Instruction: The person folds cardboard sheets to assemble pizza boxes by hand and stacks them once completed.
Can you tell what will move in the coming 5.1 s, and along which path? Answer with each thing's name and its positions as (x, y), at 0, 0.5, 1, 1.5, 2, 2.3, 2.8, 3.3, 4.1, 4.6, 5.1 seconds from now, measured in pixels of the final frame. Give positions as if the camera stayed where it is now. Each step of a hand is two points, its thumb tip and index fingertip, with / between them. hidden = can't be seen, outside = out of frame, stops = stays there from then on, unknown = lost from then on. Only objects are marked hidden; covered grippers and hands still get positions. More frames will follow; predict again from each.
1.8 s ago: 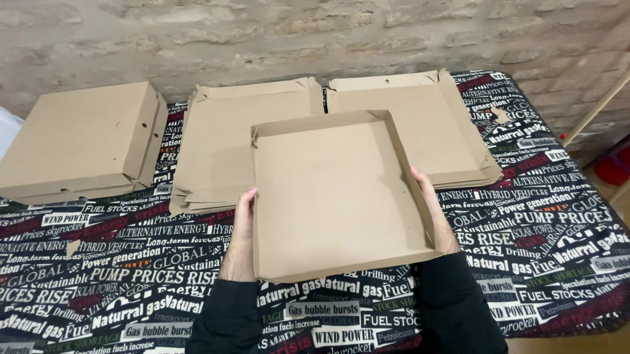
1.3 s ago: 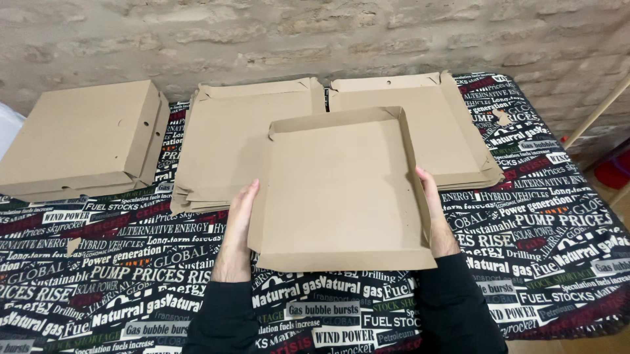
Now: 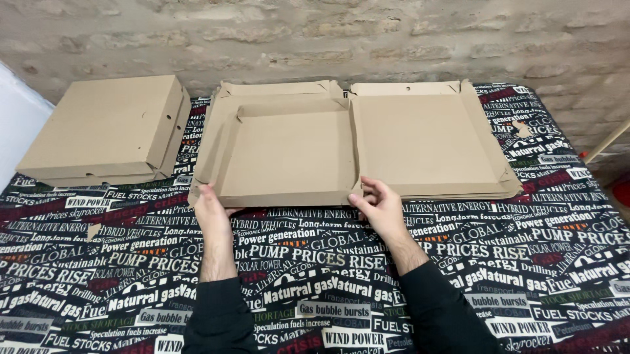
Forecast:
brown cardboard pizza box lid with holes: (425, 140) (425, 140) (432, 137) (437, 133) (490, 177) (496, 178) (501, 179) (504, 180) (392, 160) (363, 158) (422, 137)
left hand: (198, 185)/(214, 183) (307, 217)/(289, 187) (306, 216)/(304, 206) (304, 206)/(305, 196) (389, 194)/(386, 183) (391, 194)/(390, 193) (397, 190)/(400, 189) (414, 205)/(413, 178) (279, 188)/(269, 185) (268, 190)/(259, 182) (366, 227)/(361, 213)
right hand: (352, 198)/(363, 179) (358, 194)/(364, 178) (390, 195)/(396, 182) (434, 168)/(433, 171) (447, 186)/(448, 173) (445, 186)/(446, 180) (438, 190)/(441, 183) (438, 191)/(439, 184) (499, 185)/(468, 180) (450, 156)/(413, 160) (431, 183)/(437, 178)

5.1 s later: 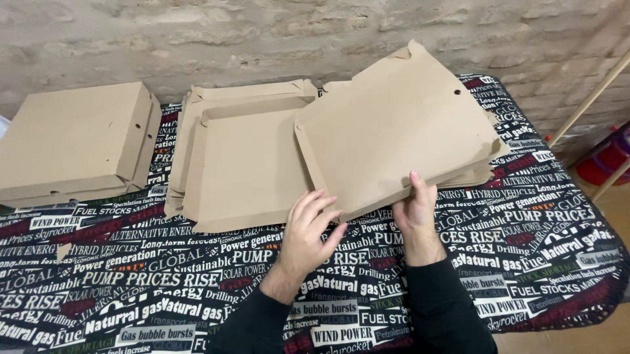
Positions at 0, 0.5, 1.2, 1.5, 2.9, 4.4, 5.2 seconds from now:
brown cardboard pizza box lid with holes: (394, 133) (393, 136) (387, 132) (372, 127) (381, 139) (371, 136) (346, 142)
left hand: (348, 224)/(342, 211) (338, 218)/(337, 209) (321, 211)/(315, 197) (307, 205)/(289, 185) (352, 247)/(342, 216) (342, 229)/(340, 229) (272, 201)/(262, 183)
right hand: (408, 176)/(414, 170) (415, 173)/(419, 169) (414, 178)/(416, 170) (406, 181)/(404, 169) (437, 162)/(424, 155) (420, 175)/(412, 167) (485, 170)/(431, 136)

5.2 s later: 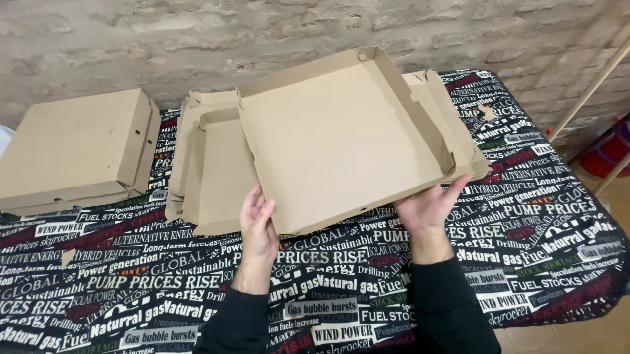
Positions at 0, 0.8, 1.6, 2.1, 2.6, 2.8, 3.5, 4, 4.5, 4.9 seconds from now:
brown cardboard pizza box base: (224, 169) (224, 169) (239, 167) (237, 161) (241, 161) (236, 163) (214, 183) (212, 211) hidden hidden
brown cardboard pizza box lid with holes: (340, 141) (378, 150) (430, 62) (371, 58) (297, 63) (264, 84) (229, 126) (242, 145) (251, 154) (257, 155)
left hand: (269, 202)/(259, 184) (201, 212)/(204, 196) (216, 228)/(191, 208) (219, 223)/(182, 203) (217, 220)/(197, 208) (217, 220)/(197, 208) (217, 221)/(197, 208) (215, 220)/(197, 208) (212, 223)/(201, 210) (222, 230)/(203, 199)
right hand: (478, 164)/(424, 132) (449, 156)/(444, 159) (441, 97)/(444, 88) (378, 78)/(386, 76) (309, 91)/(318, 67) (278, 110)/(282, 80) (252, 154)/(252, 131) (255, 199)/(249, 172) (268, 218)/(250, 195) (273, 227)/(261, 196)

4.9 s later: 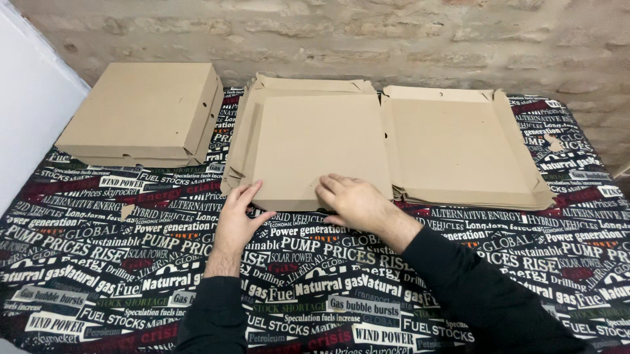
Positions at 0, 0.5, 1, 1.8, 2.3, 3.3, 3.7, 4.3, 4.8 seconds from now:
brown cardboard pizza box lid with holes: (320, 148) (317, 148) (305, 146) (309, 149) (309, 149) (307, 150) (308, 150) (298, 153) (190, 92)
left hand: (272, 214)/(260, 181) (268, 204)/(255, 181) (234, 190)/(228, 184) (240, 191)/(234, 186) (244, 192)/(236, 186) (236, 189)/(230, 186) (237, 190)/(230, 183) (282, 197)/(269, 194) (150, 154)/(148, 156)
right hand: (324, 221)/(317, 188) (368, 210)/(373, 174) (364, 213)/(377, 174) (372, 202)/(379, 180) (375, 204)/(381, 182) (374, 208)/(374, 180) (370, 217)/(374, 183) (360, 211)/(362, 197) (351, 226)/(349, 227)

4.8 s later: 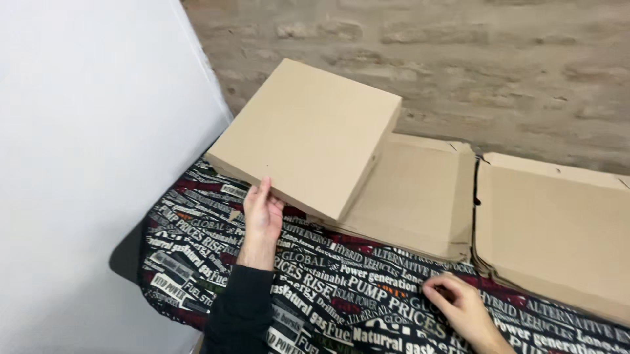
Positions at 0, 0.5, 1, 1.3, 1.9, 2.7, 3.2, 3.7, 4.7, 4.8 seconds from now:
brown cardboard pizza box lid with holes: (307, 136) (247, 135) (264, 134) stops
brown cardboard pizza box base: (413, 195) (413, 195) (413, 195) (413, 195) (413, 195) (399, 179) (463, 203) (498, 233) (534, 228) (534, 229)
left hand: (268, 179)/(265, 180) (221, 160)/(218, 165) (233, 156)/(226, 168) (238, 154)/(220, 169) (417, 252)/(412, 226) (406, 231)/(409, 231) (446, 254)/(456, 253) (456, 285)/(463, 277) (473, 291)/(476, 285) (476, 290)/(480, 285)
right hand: (426, 290)/(425, 291) (421, 298)/(420, 295) (423, 300)/(421, 300) (421, 302)/(421, 302) (416, 296)/(413, 293) (416, 297)/(414, 291) (571, 266)/(523, 252) (565, 268)/(548, 265) (567, 274)/(562, 275) (561, 274)/(557, 274)

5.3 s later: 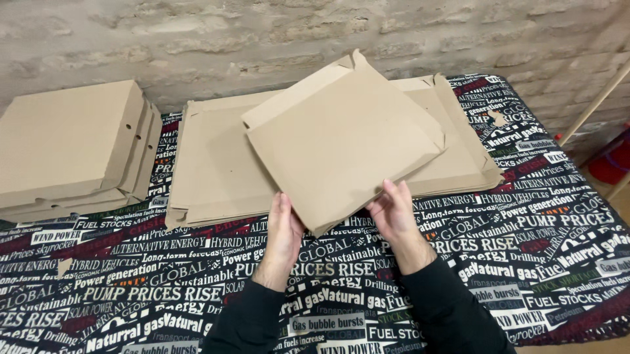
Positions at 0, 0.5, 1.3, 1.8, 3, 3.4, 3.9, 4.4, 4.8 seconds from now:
brown cardboard pizza box base: (343, 143) (332, 150) (342, 155) (313, 166) (344, 175) (370, 151) (368, 148) (363, 141) (347, 141)
left hand: (282, 195)/(285, 190) (249, 198)/(258, 192) (223, 195)/(275, 176) (272, 193)/(262, 184) (243, 181)/(266, 178) (340, 241)/(330, 202) (337, 229)/(328, 211) (338, 231)/(308, 197) (289, 196)/(290, 184)
right hand: (386, 187)/(386, 182) (457, 167)/(414, 152) (409, 168)/(403, 169) (377, 181)/(373, 191) (428, 164)/(413, 163) (422, 163)/(410, 160) (402, 173)/(402, 171) (400, 178)/(402, 168) (392, 181)/(390, 165)

